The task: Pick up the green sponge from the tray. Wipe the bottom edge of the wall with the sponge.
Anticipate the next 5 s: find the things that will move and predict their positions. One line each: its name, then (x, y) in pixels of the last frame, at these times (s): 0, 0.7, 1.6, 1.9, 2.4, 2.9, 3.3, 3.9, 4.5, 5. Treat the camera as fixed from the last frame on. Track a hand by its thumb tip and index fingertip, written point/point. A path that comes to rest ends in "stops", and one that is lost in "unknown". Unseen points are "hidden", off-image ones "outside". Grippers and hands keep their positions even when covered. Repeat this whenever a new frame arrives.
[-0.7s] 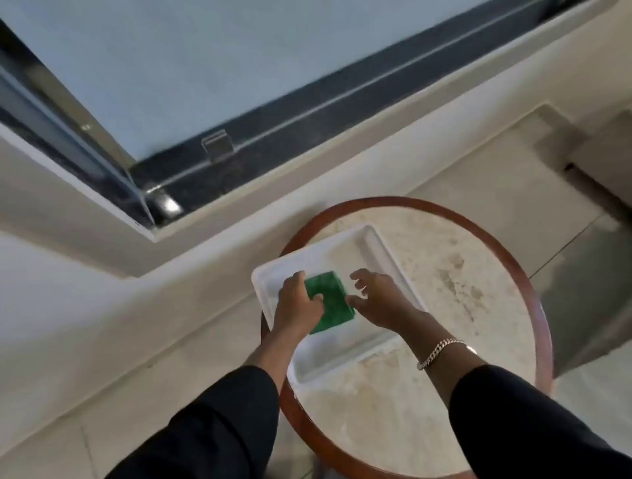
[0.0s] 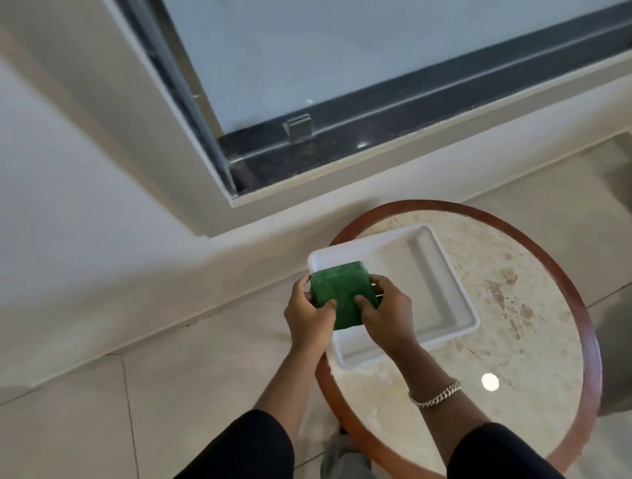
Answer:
green sponge cloth: (344, 294) (165, 388) (199, 342) (212, 329) (197, 332) (192, 335) (221, 323) (205, 328) (203, 329) (222, 320)
left hand: (331, 302)/(312, 274) (154, 394)/(146, 374) (183, 358)/(167, 345) (182, 360)/(166, 346) (182, 360)/(167, 345) (181, 357)/(166, 342) (173, 361)/(157, 347) stops
right hand: (360, 298)/(365, 279) (178, 385)/(180, 370) (195, 344)/(199, 333) (205, 335)/(209, 322) (188, 343)/(192, 328) (183, 346)/(185, 331) (210, 329)/(217, 316) (194, 333)/(201, 321) (189, 336)/(197, 323) (211, 326)/(219, 314)

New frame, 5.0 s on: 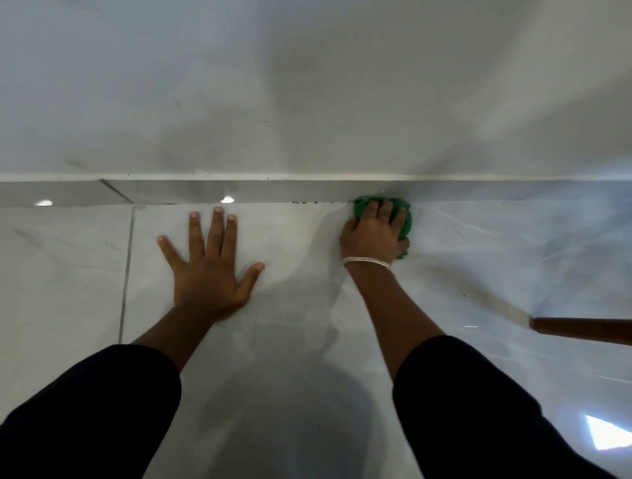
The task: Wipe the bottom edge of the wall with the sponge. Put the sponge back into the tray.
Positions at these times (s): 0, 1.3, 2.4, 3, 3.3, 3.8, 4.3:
green sponge cloth: (383, 220) (290, 214) (368, 211) (377, 207) (273, 220) hidden hidden
left hand: (259, 263)/(229, 219) (259, 264)/(230, 220) (260, 263)/(231, 217) (257, 265)/(230, 220) (229, 230)/(232, 227) unknown
right hand: (356, 222)/(375, 204) (275, 221)/(272, 203) (351, 216)/(348, 208) (373, 208)/(376, 196) (271, 217)/(278, 201) unknown

